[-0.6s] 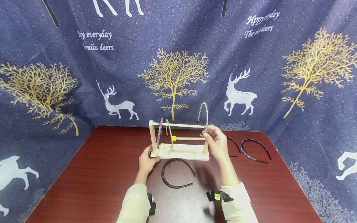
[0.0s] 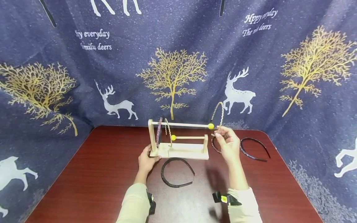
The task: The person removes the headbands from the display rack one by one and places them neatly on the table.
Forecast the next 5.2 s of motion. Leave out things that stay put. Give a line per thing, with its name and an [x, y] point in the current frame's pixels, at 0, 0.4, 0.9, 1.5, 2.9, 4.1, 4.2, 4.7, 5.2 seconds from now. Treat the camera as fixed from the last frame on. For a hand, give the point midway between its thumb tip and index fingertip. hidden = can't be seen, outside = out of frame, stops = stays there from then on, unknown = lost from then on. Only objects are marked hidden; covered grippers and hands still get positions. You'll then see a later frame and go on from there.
beige braided headband: [218, 115] [225, 121] [224, 138] [221, 153] [211, 173] stops
right hand: [218, 131] [223, 137] [225, 151] [213, 166] [203, 185] [184, 157] [183, 154] [175, 142] [169, 141]

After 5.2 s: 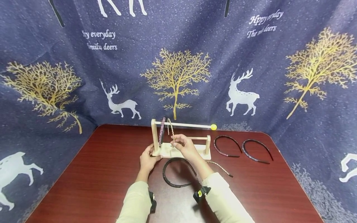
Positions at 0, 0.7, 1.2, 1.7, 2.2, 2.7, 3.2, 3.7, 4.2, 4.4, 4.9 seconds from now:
tan braided headband: [171, 131] [173, 126] [181, 124] [192, 123] [202, 125] [214, 126] [226, 129] [237, 141] [247, 159] [252, 165] [249, 176]
right hand: [172, 141] [174, 138] [182, 137] [190, 137] [201, 139] [212, 142] [223, 144] [233, 153] [237, 169] [239, 175] [240, 184]

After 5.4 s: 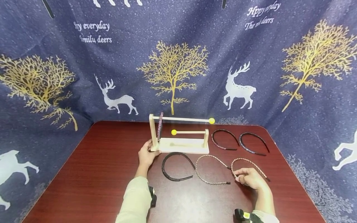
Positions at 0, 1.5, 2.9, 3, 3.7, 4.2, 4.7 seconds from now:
purple glitter headband: [160, 126] [160, 126] [160, 126] [160, 126] [164, 129] [165, 119] [171, 120]
right hand: [236, 179] [212, 158] [166, 136] [164, 136] [164, 135] [166, 129] [171, 130]

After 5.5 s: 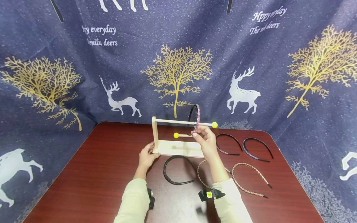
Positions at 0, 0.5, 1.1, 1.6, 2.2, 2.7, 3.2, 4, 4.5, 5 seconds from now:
purple glitter headband: [195, 118] [208, 120] [221, 122] [231, 126] [247, 140] [258, 149] [264, 160] [282, 168] [285, 176] [286, 183]
right hand: [194, 133] [207, 133] [220, 136] [230, 140] [244, 151] [258, 160] [263, 165] [276, 172] [276, 180] [275, 182]

